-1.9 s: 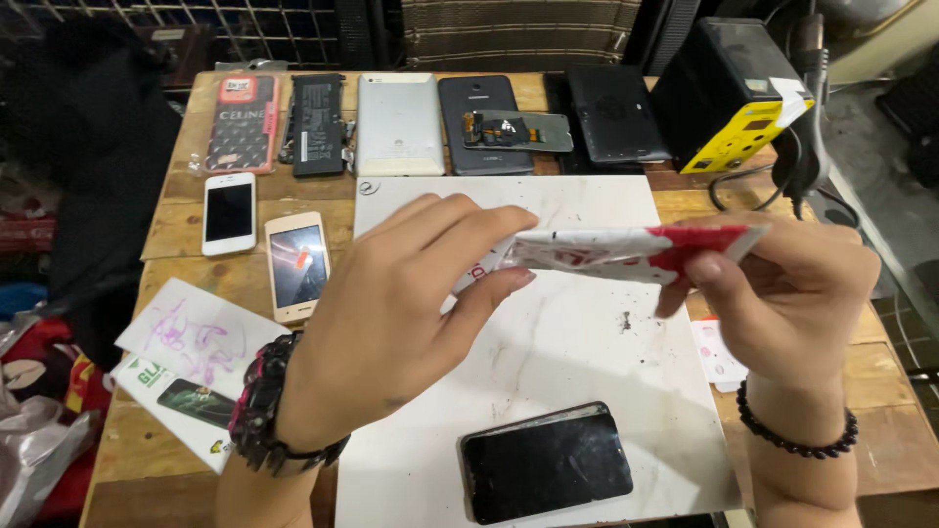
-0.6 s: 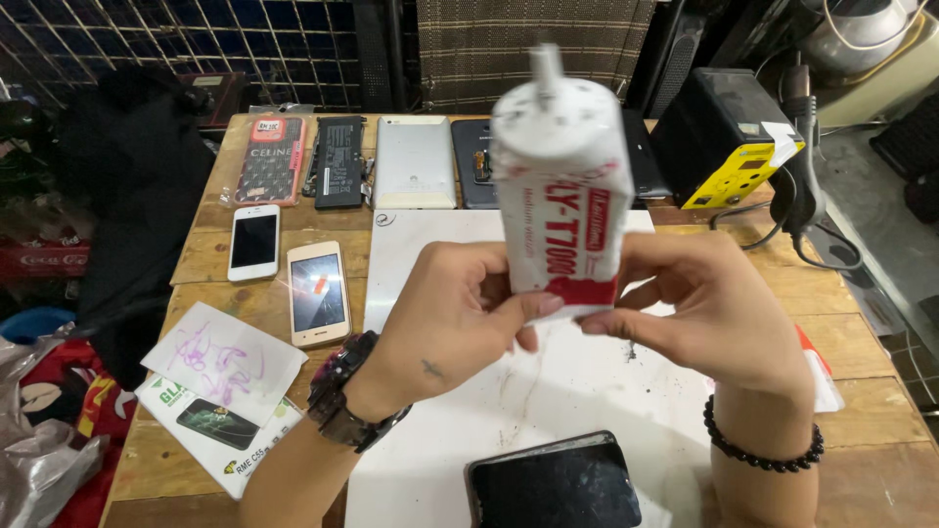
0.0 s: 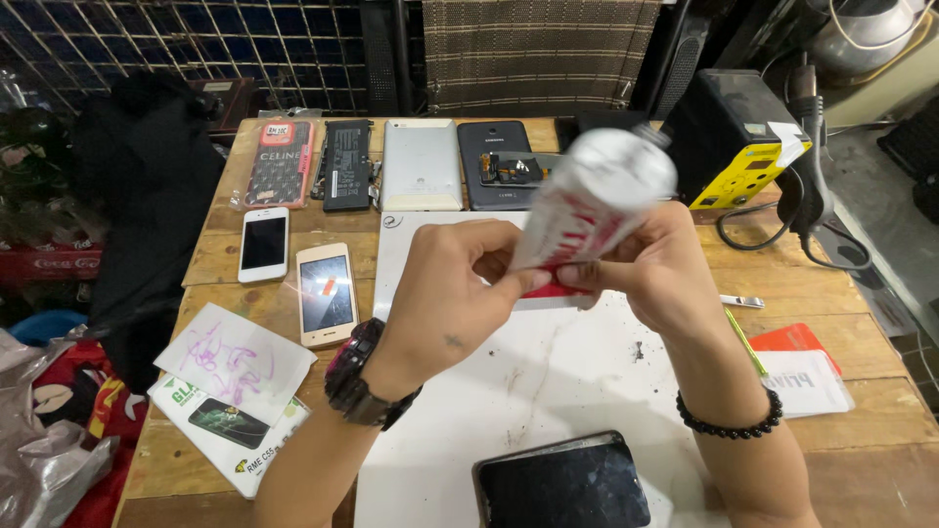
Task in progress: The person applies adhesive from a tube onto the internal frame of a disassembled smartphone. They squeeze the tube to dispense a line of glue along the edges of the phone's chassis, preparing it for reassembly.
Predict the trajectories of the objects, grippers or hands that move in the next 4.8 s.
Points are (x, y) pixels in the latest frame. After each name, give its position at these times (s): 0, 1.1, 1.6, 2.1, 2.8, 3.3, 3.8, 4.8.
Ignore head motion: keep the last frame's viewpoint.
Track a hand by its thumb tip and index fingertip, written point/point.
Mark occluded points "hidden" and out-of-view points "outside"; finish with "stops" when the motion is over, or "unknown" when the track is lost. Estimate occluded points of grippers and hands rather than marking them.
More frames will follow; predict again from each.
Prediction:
white and red glue tube: (582, 220) (571, 241) (567, 243) (569, 250) (561, 262) (595, 231) (663, 334) (691, 353)
left hand: (541, 272)/(544, 245) (556, 258)/(553, 237) (550, 256)/(545, 240) (551, 263)/(539, 252) (534, 250)/(550, 176) (552, 288)/(560, 238) (556, 354)/(534, 331) (588, 372)/(590, 359)
right hand: (560, 271)/(560, 239) (566, 267)/(561, 232) (571, 257)/(570, 220) (574, 259)/(569, 225) (575, 260)/(563, 232) (615, 235)/(602, 213) (706, 336)/(681, 310) (796, 356)/(811, 321)

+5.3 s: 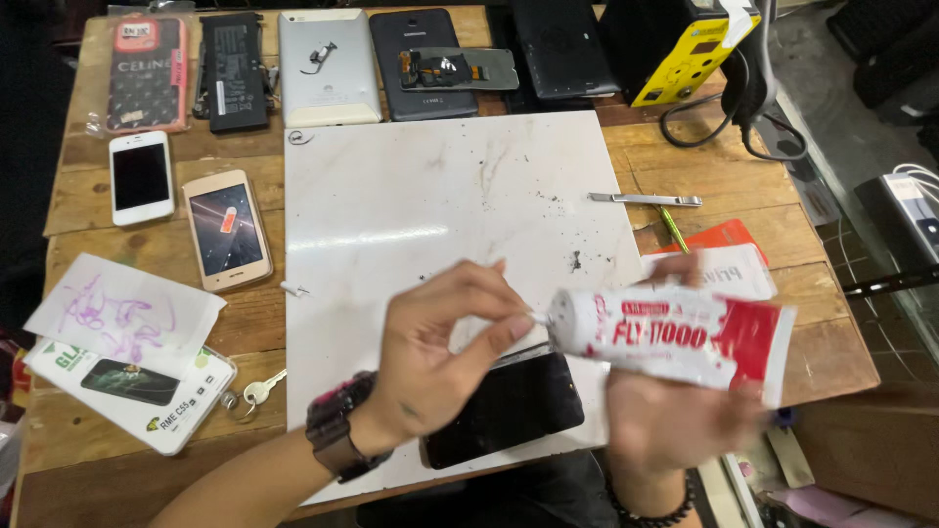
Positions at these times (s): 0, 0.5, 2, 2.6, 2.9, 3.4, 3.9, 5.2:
white and red glue tube: (668, 337) (834, 421) (809, 352) (821, 359) (786, 373) (559, 411) (541, 410) (536, 410)
black phone screen panel: (503, 409) (505, 397) (514, 407) (463, 417) (433, 436) (412, 462) (427, 472) (431, 476)
left hand: (531, 331)/(535, 328) (497, 392)/(480, 390) (492, 468)/(485, 363) (468, 475)/(454, 360) (452, 483)/(435, 370) (431, 488)/(402, 377) (426, 490)/(402, 378) (421, 494)/(403, 378)
right hand: (759, 379)/(709, 290) (811, 356)/(809, 332) (765, 328)/(765, 331) (776, 333)/(795, 338) (763, 356)/(761, 324) (523, 403)/(521, 373) (503, 403)/(504, 371) (505, 400)/(501, 373)

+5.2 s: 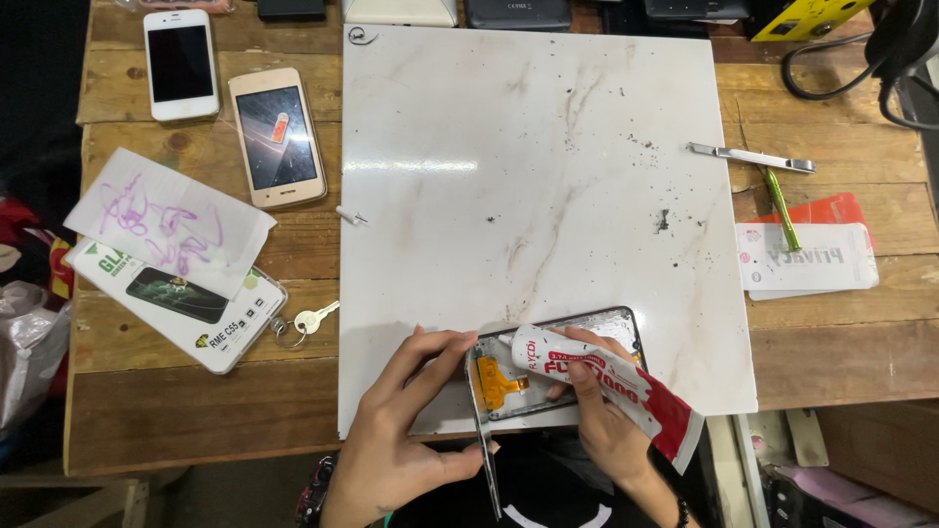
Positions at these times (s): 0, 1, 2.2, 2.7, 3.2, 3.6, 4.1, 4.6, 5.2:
white and red glue tube: (605, 378) (606, 381) (620, 382) (624, 380) (626, 381) (627, 380) (628, 379) (630, 380) (635, 378)
right hand: (572, 364)/(566, 332) (579, 358)/(571, 333) (595, 357)/(588, 334) (600, 356)/(594, 333) (603, 355)/(596, 335) (606, 354)/(601, 333) (606, 354)/(600, 332) (609, 353)/(603, 333) (616, 352)/(608, 331)

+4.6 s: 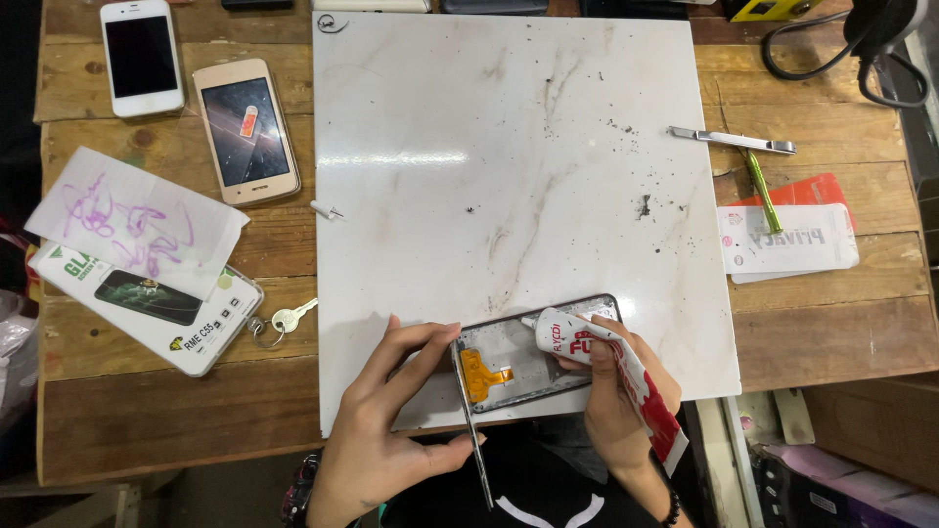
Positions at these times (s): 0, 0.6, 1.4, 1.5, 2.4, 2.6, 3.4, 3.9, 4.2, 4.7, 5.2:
white and red glue tube: (615, 365) (620, 363) (627, 363) (628, 364) (643, 361) (644, 360) (658, 359) (670, 358) (677, 356) (684, 356) (695, 354)
right hand: (593, 339)/(588, 319) (601, 337)/(592, 316) (607, 337)/(602, 316) (608, 336)/(606, 315) (624, 332)/(619, 309) (626, 333)/(621, 310) (641, 330)/(637, 307) (655, 326)/(650, 305) (659, 324)/(651, 304) (669, 322)/(655, 303) (679, 320)/(665, 304)

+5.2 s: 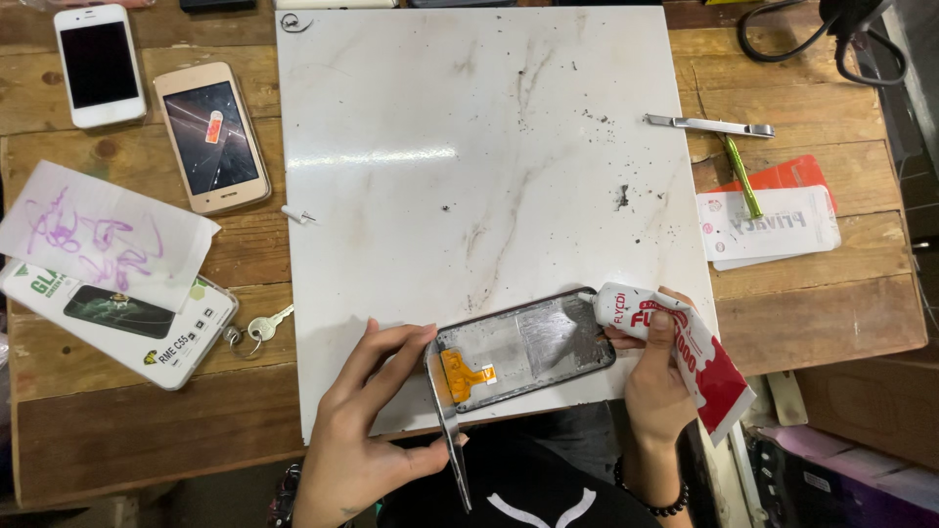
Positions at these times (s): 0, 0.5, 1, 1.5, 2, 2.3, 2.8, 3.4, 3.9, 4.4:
white and red glue tube: (675, 342) (678, 341) (688, 339) (690, 340) (691, 342) (756, 342) (889, 290) (845, 324) (812, 394) (842, 407)
black phone screen panel: (448, 422) (448, 422) (446, 422) (442, 422) (444, 418) (445, 414) (434, 401) (426, 397) stops
right hand: (658, 309)/(645, 292) (664, 308)/(653, 290) (673, 309)/(665, 291) (678, 309)/(672, 291) (680, 313)/(673, 295) (717, 308)/(704, 300) (869, 265)/(883, 262) (797, 307)/(819, 280) (778, 358)/(776, 319) (796, 370)/(810, 341)

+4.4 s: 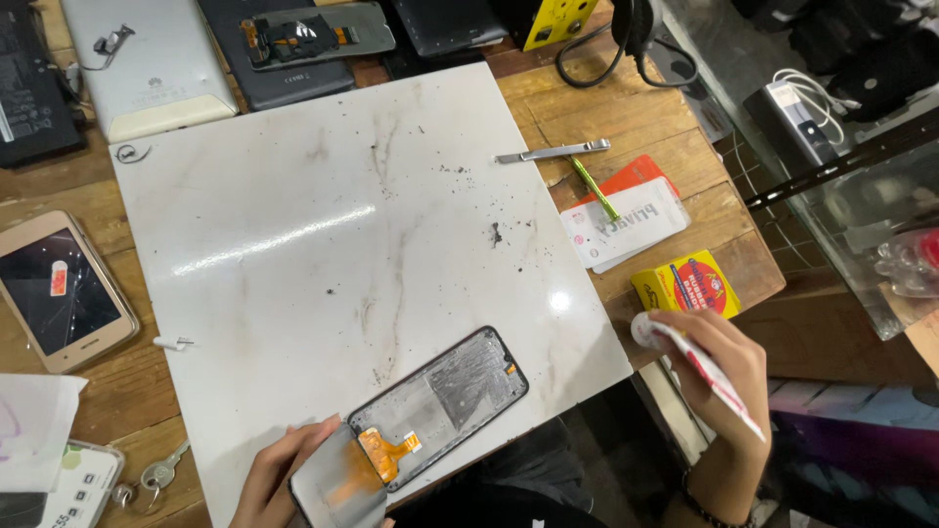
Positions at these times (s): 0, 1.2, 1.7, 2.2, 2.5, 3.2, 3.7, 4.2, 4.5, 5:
white and red glue tube: (695, 362) (607, 343) (587, 354) stops
left hand: (383, 503)/(331, 429) (394, 507)/(335, 417) (377, 521)/(334, 415) (392, 515)/(334, 426) (390, 518)/(334, 425) (387, 525)/(334, 429) (396, 516)/(336, 427) (396, 521)/(337, 426) stops
right hand: (656, 341)/(656, 315) (564, 321)/(558, 298) (539, 337)/(537, 315) (538, 333)/(535, 314) (539, 334)/(536, 313) (543, 333)/(538, 313) (545, 334)/(539, 314) (545, 332)/(539, 313) (546, 333)/(540, 312) (551, 334)/(550, 312)

